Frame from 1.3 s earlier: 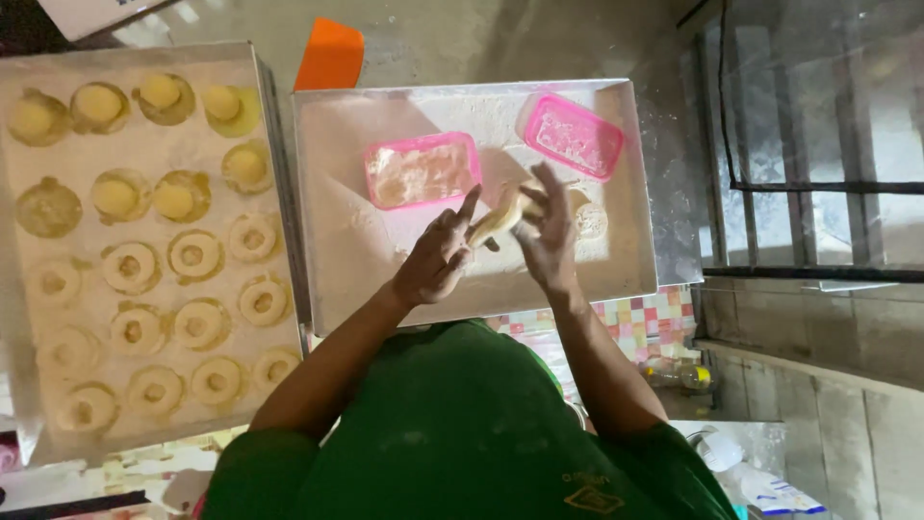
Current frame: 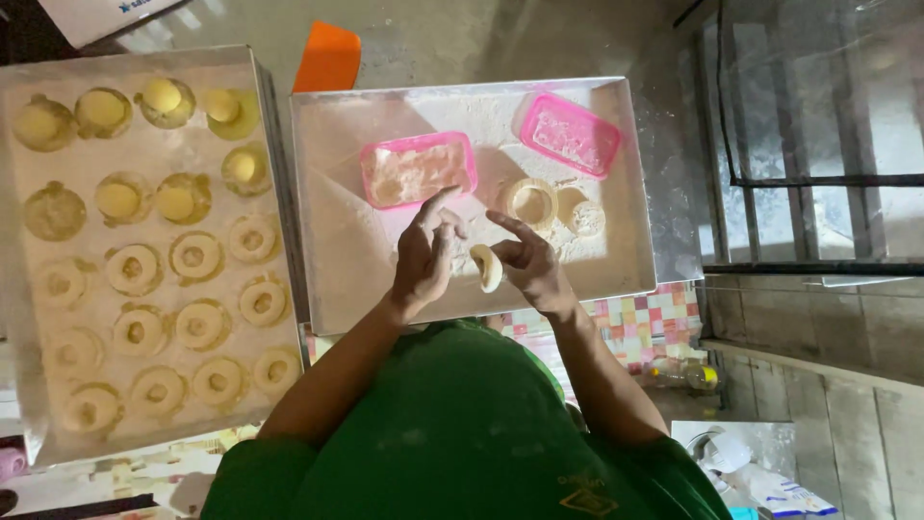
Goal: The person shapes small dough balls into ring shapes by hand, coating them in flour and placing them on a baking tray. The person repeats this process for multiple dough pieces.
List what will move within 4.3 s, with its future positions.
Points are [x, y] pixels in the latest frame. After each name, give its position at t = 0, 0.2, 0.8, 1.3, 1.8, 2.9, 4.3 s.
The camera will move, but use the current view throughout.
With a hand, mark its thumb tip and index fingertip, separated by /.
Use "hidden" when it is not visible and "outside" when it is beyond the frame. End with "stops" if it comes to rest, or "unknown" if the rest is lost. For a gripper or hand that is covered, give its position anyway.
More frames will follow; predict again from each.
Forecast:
pale dough ring: [487, 267] [473, 257] [485, 245] [480, 261] [498, 248] [488, 252] [415, 171]
left hand: [444, 230]/[463, 189] [440, 205]/[477, 201] [447, 219]/[471, 204] [447, 223]/[473, 199] [435, 223]/[478, 200] [440, 227]/[470, 202] [372, 180]/[353, 168]
right hand: [489, 268]/[495, 212] [502, 273]/[487, 218] [522, 216]/[499, 199] [515, 227]/[485, 223] [526, 226]/[533, 210] [537, 213]/[506, 208] [446, 176]/[456, 151]

